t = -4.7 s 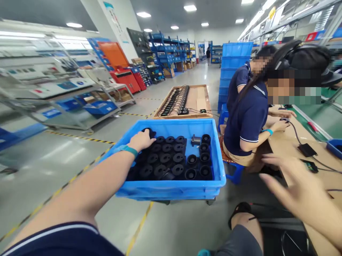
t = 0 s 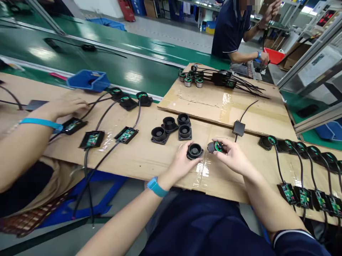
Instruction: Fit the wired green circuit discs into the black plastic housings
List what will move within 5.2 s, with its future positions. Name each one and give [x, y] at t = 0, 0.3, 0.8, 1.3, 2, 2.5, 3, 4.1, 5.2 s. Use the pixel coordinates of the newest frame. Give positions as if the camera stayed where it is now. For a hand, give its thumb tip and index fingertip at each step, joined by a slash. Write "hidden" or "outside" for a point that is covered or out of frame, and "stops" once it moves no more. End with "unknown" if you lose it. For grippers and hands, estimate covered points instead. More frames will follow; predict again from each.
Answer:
black plastic housing: [194, 151] [194, 150] [194, 154] [197, 154] [211, 145] [117, 148] [141, 99] [148, 110] [148, 110]
black plastic housing: [159, 134] [159, 134] [159, 134] [159, 134] [159, 134] [159, 134] [159, 134] [175, 154] [175, 160]
wired green circuit disc: [216, 147] [209, 149] [198, 153] [198, 153] [215, 143] [117, 143] [139, 97] [147, 107] [147, 107]
left hand: [200, 157]/[194, 143] [200, 156]/[195, 144] [196, 159]/[197, 147] [199, 161]/[199, 146] [114, 130]/[112, 121] unknown
right hand: [213, 152]/[211, 140] [206, 156]/[208, 141] [197, 160]/[193, 147] [194, 160]/[193, 151] [205, 154]/[205, 147] [100, 148]/[107, 147] [140, 102]/[146, 102] unknown

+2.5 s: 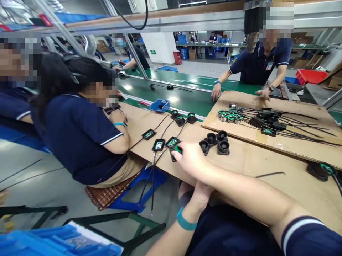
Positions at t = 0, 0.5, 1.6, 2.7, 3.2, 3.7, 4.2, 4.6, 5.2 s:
black plastic housing: [176, 153] [190, 118] [193, 126] stops
black plastic housing: [203, 147] [203, 147] [217, 165] [214, 170] [222, 166] [190, 149] [197, 135] stops
wired green circuit disc: [177, 149] [190, 117] [193, 124] stops
wired green circuit disc: hidden hidden hidden [215, 170] [222, 164] [191, 147] [196, 132] stops
wired green circuit disc: hidden hidden hidden hidden hidden hidden hidden [225, 114] [318, 76]
right hand: [177, 151]/[178, 151] [193, 120]/[196, 121] unknown

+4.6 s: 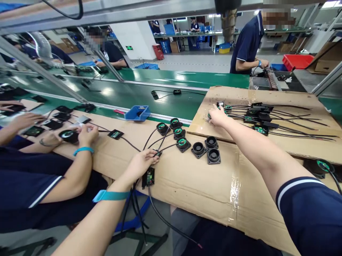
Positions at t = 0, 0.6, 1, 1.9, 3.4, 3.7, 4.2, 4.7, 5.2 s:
black plastic housing: [198, 149] [197, 149] [221, 177] [222, 181] [224, 179] [238, 177] [247, 178] [329, 180] outside
wired green circuit disc: [212, 115] [313, 65] outside [226, 185] [233, 184] [248, 180] [254, 178] outside outside
left hand: [159, 157]/[157, 154] [202, 149]/[195, 141] [227, 181]/[220, 166] [223, 183]/[223, 172] [231, 192]/[215, 164] [236, 195]/[211, 164] [243, 184]/[237, 167] unknown
right hand: [211, 120]/[210, 115] [311, 63]/[308, 49] outside [222, 183]/[227, 175] [222, 186]/[221, 179] [230, 182]/[232, 174] [294, 192]/[297, 174] outside outside

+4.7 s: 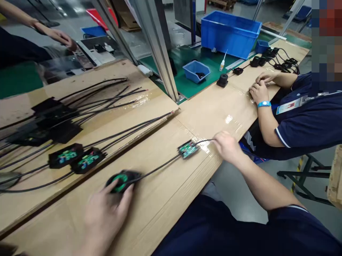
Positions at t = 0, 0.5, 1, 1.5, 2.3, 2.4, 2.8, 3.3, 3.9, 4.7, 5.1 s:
black plastic housing: [149, 149] [198, 93] [190, 92] hidden hidden hidden hidden hidden hidden hidden hidden
black plastic housing: hidden hidden hidden outside [62, 234] [69, 227] [61, 245] [58, 246] [54, 249] [55, 249] [53, 224]
wired green circuit disc: [119, 182] [198, 92] [191, 88] hidden hidden hidden hidden hidden hidden hidden hidden
wired green circuit disc: outside outside outside outside outside [41, 236] [52, 247] [53, 241] [60, 235] [55, 242] [56, 216]
right hand: [211, 140]/[212, 142] [201, 197]/[195, 166] [179, 167]/[169, 157] outside outside [40, 253]/[15, 235] [69, 246]/[23, 254] [61, 247]/[38, 238] [76, 243]/[48, 223] [69, 244]/[57, 233] [61, 235]/[60, 219]

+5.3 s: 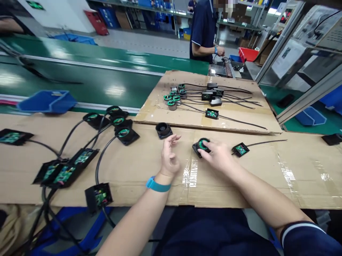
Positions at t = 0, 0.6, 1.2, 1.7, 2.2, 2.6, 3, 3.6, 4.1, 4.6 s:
black plastic housing: [201, 147] [201, 148] [267, 147] [302, 138] [299, 138] [297, 138] stops
black plastic housing: [164, 130] [164, 130] [164, 130] [164, 130] [164, 130] [165, 128] [173, 139] [187, 147] stops
wired green circuit disc: [204, 145] [202, 146] [276, 146] [302, 137] [301, 137] [299, 136] stops
wired green circuit disc: [172, 105] [172, 105] [172, 105] [172, 105] [172, 105] [171, 99] [182, 113] [190, 145] stops
left hand: [173, 157]/[177, 134] [203, 152]/[201, 141] [265, 149]/[265, 146] [302, 147]/[304, 143] [171, 131]/[151, 119] [170, 131]/[162, 124] [179, 142]/[171, 132] [190, 152]/[190, 140] [192, 154]/[192, 142] [191, 156]/[185, 133]
right hand: [202, 149]/[202, 143] [248, 159]/[242, 145] [329, 199]/[327, 189] unknown

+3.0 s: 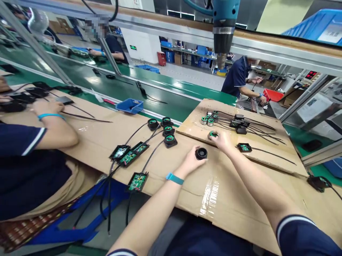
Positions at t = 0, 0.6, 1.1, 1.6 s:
black plastic housing: [201, 153] [212, 163] stops
wired green circuit disc: [213, 134] [214, 162] [214, 163] [212, 162]
left hand: [205, 157]/[201, 147] [213, 169]/[216, 158] [215, 170]/[217, 159] [214, 172]/[213, 150]
right hand: [210, 138]/[211, 135] [215, 167]/[215, 160] [212, 168]/[213, 161] [209, 167]/[210, 158]

